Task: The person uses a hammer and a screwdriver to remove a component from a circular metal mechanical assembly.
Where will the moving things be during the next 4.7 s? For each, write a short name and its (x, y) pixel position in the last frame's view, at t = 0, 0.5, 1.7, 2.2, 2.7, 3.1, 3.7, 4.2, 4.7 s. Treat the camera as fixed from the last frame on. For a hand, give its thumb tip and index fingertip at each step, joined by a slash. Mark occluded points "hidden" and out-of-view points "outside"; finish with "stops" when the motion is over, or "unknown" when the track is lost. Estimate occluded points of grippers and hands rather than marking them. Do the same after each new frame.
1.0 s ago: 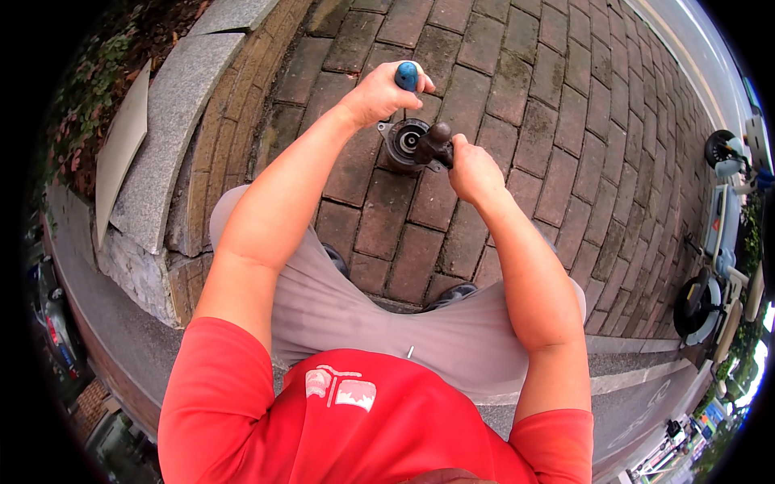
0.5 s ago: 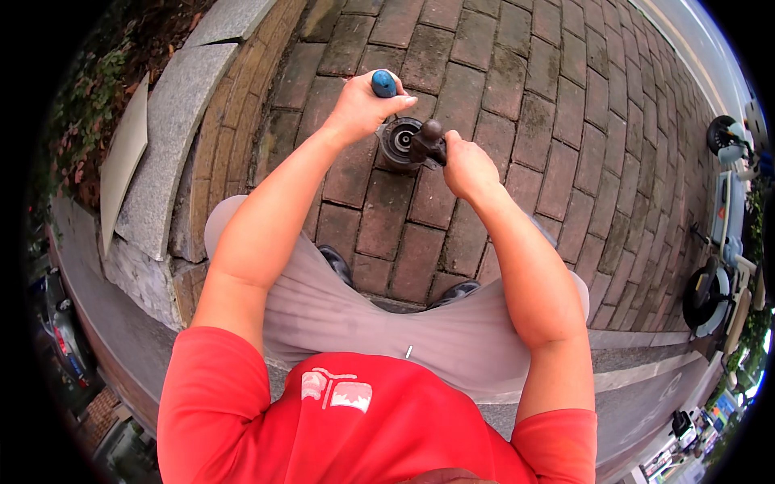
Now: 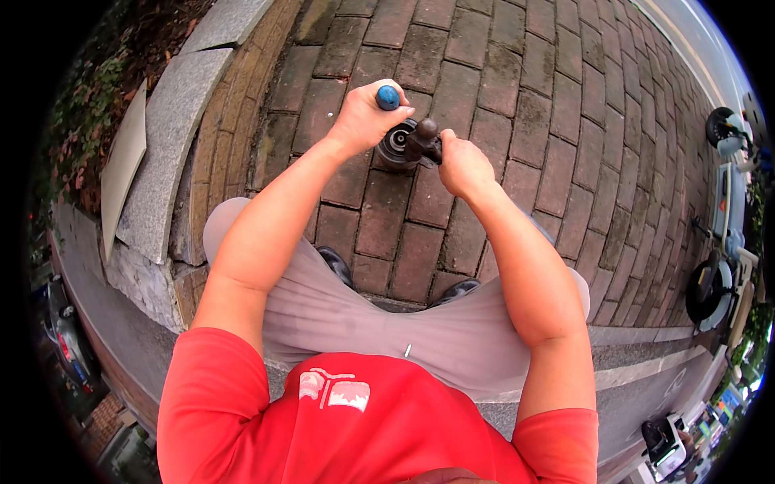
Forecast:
blue-handled screwdriver: (387, 99) (386, 104) (377, 83) (347, 77) (367, 69) (374, 68) (383, 70) (399, 75) (404, 83)
ball-peen hammer with metal handle: (427, 142) (435, 130) (426, 144) (430, 142) (432, 141) (433, 140) (433, 140) (460, 80) (431, 39)
left hand: (411, 110)/(404, 106) (409, 111)/(403, 109) (401, 96)/(396, 93) (364, 69)/(360, 72) (389, 75)/(383, 73) (397, 79)/(390, 75) (404, 84)/(398, 82) (413, 91)/(407, 90) (412, 98)/(410, 95)
right hand: (452, 157)/(451, 147) (462, 149)/(464, 137) (452, 155)/(451, 146) (455, 154)/(456, 148) unknown

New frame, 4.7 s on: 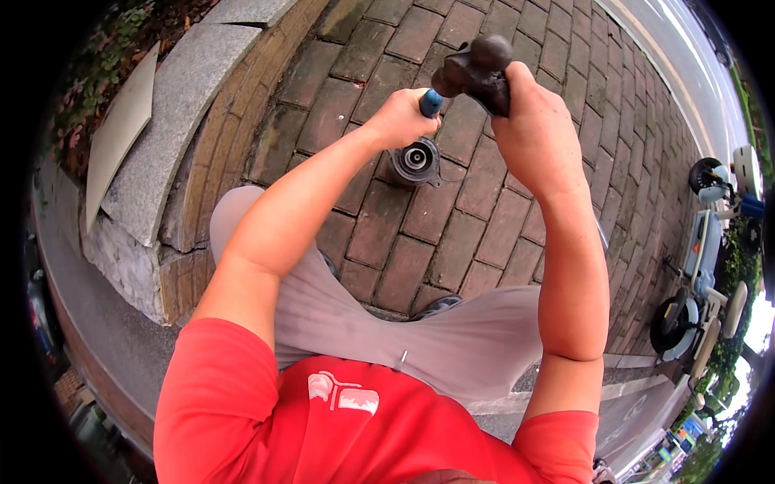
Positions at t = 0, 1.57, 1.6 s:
blue-handled screwdriver: (430, 105) (405, 127) (391, 106)
ball-peen hammer with metal handle: (483, 80) (446, 170) (446, 169)
left hand: (434, 121)/(433, 119) (412, 120)/(411, 116) (406, 105)/(404, 100)
right hand: (512, 110)/(512, 88) (467, 185)/(467, 176) (467, 185)/(467, 176)

